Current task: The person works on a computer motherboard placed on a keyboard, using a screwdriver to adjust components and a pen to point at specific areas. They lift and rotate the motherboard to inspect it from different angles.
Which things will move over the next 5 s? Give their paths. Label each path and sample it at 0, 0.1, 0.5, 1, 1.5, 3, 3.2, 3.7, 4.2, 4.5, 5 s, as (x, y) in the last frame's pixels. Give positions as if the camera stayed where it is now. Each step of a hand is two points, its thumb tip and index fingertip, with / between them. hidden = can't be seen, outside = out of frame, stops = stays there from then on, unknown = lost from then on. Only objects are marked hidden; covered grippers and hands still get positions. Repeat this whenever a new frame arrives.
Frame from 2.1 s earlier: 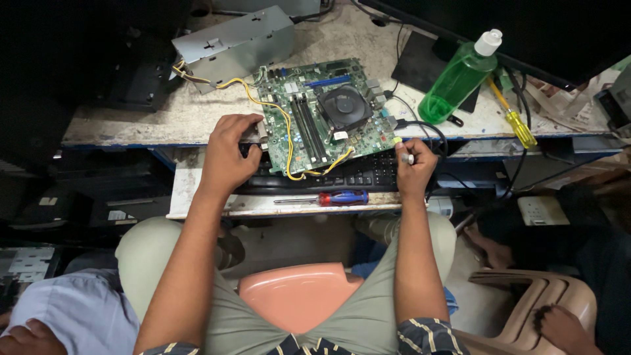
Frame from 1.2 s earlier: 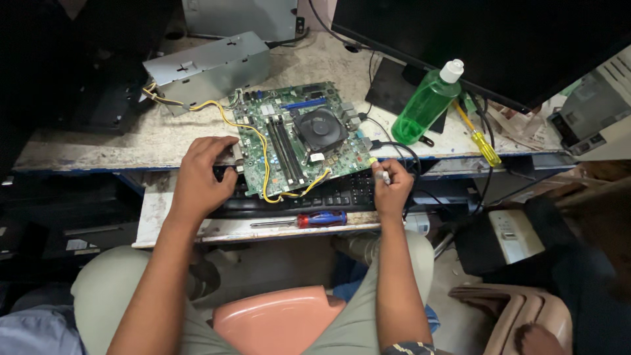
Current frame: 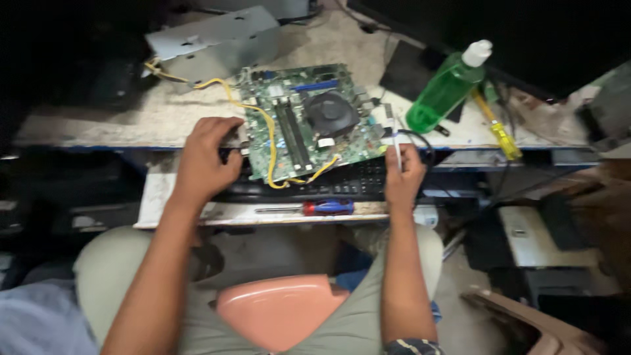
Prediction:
white and blue toothbrush: (395, 142) (395, 144) (395, 143) (390, 147) (390, 151) (386, 139) (385, 138) (412, 147) (392, 145) (376, 147) (375, 146)
left hand: (233, 154)/(239, 122) (236, 155)/(240, 125) (237, 153)/(243, 125) (232, 152)/(243, 125) (234, 146)/(240, 119) (244, 138)/(242, 121) (245, 138)/(243, 120) (241, 138)/(239, 120) stops
right hand: (391, 147)/(391, 154) (387, 147)/(391, 153) (385, 149)/(395, 150) (383, 148)/(391, 151) (382, 148)/(390, 152) (394, 149)/(393, 150) (392, 150)/(392, 151) (421, 152)/(402, 151) (398, 153)/(385, 160) (383, 155)/(376, 161) (383, 155)/(375, 162)

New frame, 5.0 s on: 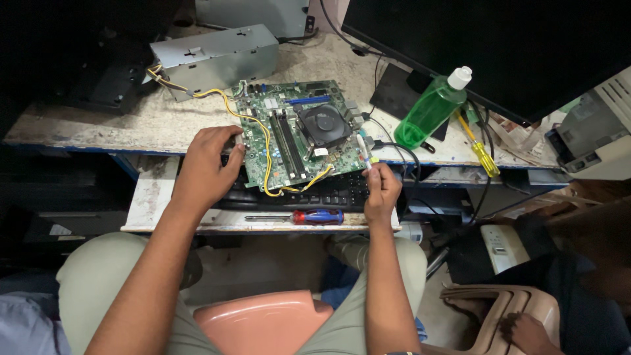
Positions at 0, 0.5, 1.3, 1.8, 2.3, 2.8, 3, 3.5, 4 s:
white and blue toothbrush: (367, 161) (366, 160) (364, 159) (365, 159) (390, 160) (394, 165) (390, 166) (392, 170) (387, 172)
right hand: (374, 169)/(366, 176) (373, 169)/(366, 175) (373, 168)/(367, 175) (372, 168)/(365, 175) (396, 166)/(380, 172) (398, 162)/(397, 159) (381, 164)/(384, 164) (376, 167)/(385, 166) (373, 170)/(384, 171)

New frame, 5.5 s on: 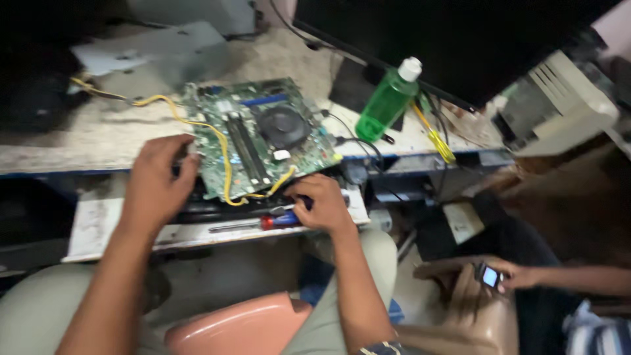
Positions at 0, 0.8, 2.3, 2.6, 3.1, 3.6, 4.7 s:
right hand: (300, 202)/(291, 194) (338, 157)/(342, 150) (338, 164)/(342, 158) (337, 165)/(339, 158) (338, 164)/(339, 160) (335, 160)/(337, 155) (336, 157)/(342, 151)

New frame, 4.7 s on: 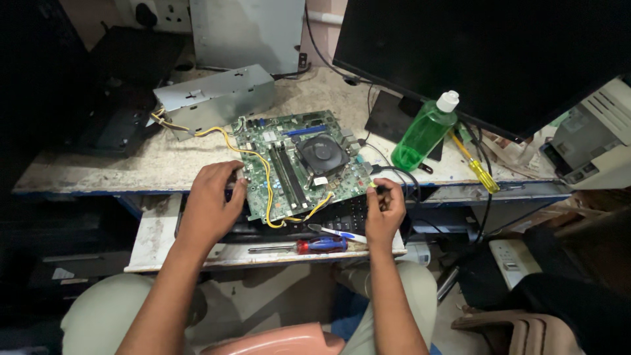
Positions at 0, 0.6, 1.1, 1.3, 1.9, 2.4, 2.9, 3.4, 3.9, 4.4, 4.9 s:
left hand: (243, 181)/(240, 166) (241, 181)/(238, 166) (228, 185)/(236, 164) (223, 188)/(237, 165) (228, 187)/(242, 173) (218, 194)/(235, 176) (229, 187)/(234, 175) (239, 182)/(235, 173) (234, 185)/(235, 175) (216, 170)/(184, 132) (160, 164)/(94, 127)

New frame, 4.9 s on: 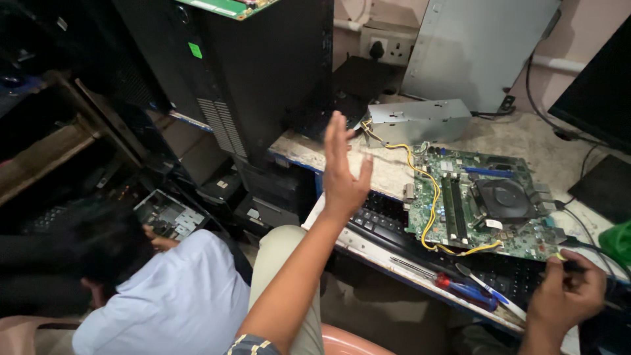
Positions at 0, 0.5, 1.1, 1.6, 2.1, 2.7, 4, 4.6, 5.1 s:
black power cord: (491, 114) (491, 114) (491, 114) (491, 114) (491, 114) (491, 114) (491, 114) (494, 114) (516, 136)
left hand: (367, 156)/(340, 115) (418, 189)/(413, 154) (415, 192)/(414, 172) (298, 127)/(275, 98) (120, 36)/(90, 46) (89, 33)/(94, 36) (422, 161)/(402, 121) stops
right hand: (552, 265)/(560, 262) (558, 257)/(568, 255) (557, 255)/(569, 251) (566, 250)/(573, 246) (582, 252)/(569, 254) (584, 266)/(566, 266) (546, 170)/(550, 166) (498, 113)/(486, 111) (528, 137)/(519, 123)

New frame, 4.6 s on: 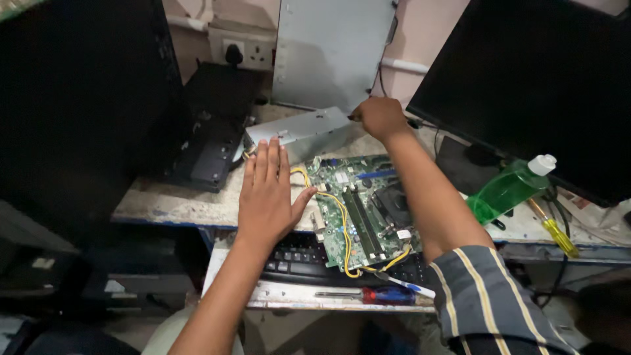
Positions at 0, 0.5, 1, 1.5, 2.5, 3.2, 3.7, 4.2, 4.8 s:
black power cord: (360, 116) (383, 136) (391, 133) stops
left hand: (315, 187)/(280, 147) (313, 186)/(281, 145) (315, 212)/(311, 173) (310, 208)/(307, 176) (310, 207)/(305, 176) outside unknown
right hand: (364, 116)/(353, 114) (392, 135)/(382, 123) (392, 219)/(402, 179) (386, 236)/(398, 191) (387, 243)/(397, 199) (395, 236)/(403, 215) (390, 237)/(400, 215) (378, 252)/(388, 223) (377, 269)/(383, 250)

